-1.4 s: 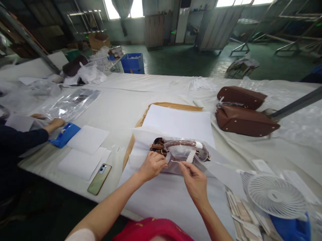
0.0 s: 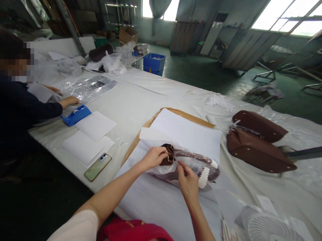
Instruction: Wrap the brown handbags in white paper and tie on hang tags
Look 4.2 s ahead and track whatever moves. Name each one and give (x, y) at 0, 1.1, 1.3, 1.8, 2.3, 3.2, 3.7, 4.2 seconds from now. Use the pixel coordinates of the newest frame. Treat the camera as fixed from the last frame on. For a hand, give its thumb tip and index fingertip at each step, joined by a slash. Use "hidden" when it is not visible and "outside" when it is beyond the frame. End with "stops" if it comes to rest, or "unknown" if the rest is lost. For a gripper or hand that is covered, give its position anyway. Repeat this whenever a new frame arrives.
white hang tag with string: (176, 161) hidden hidden (173, 161) (175, 168) (171, 169) (172, 168) (172, 166)
left hand: (167, 155)/(167, 158) (168, 159)/(173, 157) (168, 159)/(172, 159) (163, 150)/(162, 151) (168, 166)/(169, 168) (169, 171)/(172, 173) (173, 175)/(175, 179) (170, 167)/(171, 170)
right hand: (179, 164)/(177, 161) (171, 159)/(170, 160) (170, 159)/(170, 161) (173, 170)/(173, 162) (179, 172)/(178, 172) (173, 180)/(170, 176) (170, 172)/(168, 173) (176, 170)/(174, 167)

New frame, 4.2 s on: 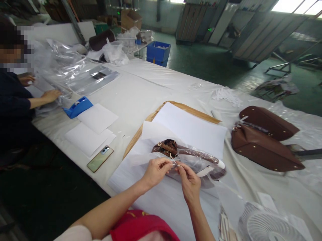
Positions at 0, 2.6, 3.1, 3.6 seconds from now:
brown handbag wrapped in white paper: (186, 163) (141, 101) (132, 101) (126, 101)
white hang tag with string: (175, 163) (124, 99) hidden hidden
left hand: (172, 164)/(173, 166) (145, 62)/(139, 61) unknown

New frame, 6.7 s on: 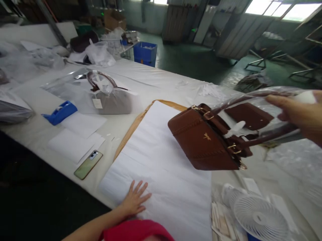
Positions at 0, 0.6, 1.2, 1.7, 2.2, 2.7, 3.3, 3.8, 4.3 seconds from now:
brown handbag with gold logo: hidden (180, 157) (177, 155) (173, 155) (175, 154) stops
sheet of white wrapping paper: (161, 167) (161, 167) (161, 167) (161, 167) (161, 167) (167, 173) (163, 178) (162, 181) (166, 176)
left hand: (145, 205)/(152, 193) (141, 184)/(142, 170) (176, 137)/(170, 134) (174, 136)/(166, 132) unknown

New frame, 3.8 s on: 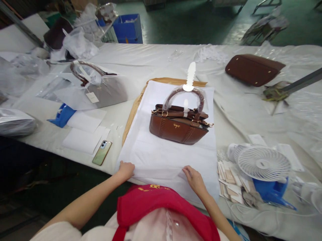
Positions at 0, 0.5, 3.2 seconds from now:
brown handbag with gold logo: (179, 127) (179, 127) (188, 112)
sheet of white wrapping paper: (170, 154) (173, 149) (174, 119)
left hand: (144, 169)/(142, 161) (157, 158)/(167, 151) (171, 125)/(173, 117)
right hand: (184, 169)/(183, 171) (192, 156)/(191, 156) (177, 126)/(175, 115)

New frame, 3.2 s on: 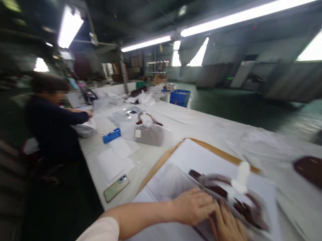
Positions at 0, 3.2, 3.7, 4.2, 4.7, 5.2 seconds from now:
brown handbag with gold logo: (229, 204) (221, 216) (219, 213) (220, 224) (213, 224) (212, 221)
sheet of white wrapping paper: (206, 201) (213, 196) (212, 209) (219, 228) (214, 230) (206, 224)
left hand: (207, 213)/(210, 203) (219, 221)/(224, 208) (226, 215)/(236, 210) (236, 208)/(244, 204) (223, 219)/(231, 221) (216, 218)/(213, 215)
right hand: (212, 218)/(213, 201) (243, 180)/(247, 185) (244, 193)/(243, 197) (261, 226)/(244, 219) (228, 240)/(222, 222) (226, 223)/(219, 211)

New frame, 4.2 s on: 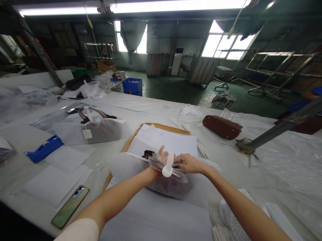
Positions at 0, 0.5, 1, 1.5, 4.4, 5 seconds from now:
left hand: (172, 160)/(176, 156) (167, 172)/(172, 170) (163, 174)/(162, 172) (159, 176)/(164, 174) (157, 182)/(167, 175) (156, 182)/(162, 174)
right hand: (183, 164)/(176, 165) (170, 183)/(167, 174) (168, 173)/(164, 168) (170, 179)/(166, 174) outside (163, 174)/(163, 174)

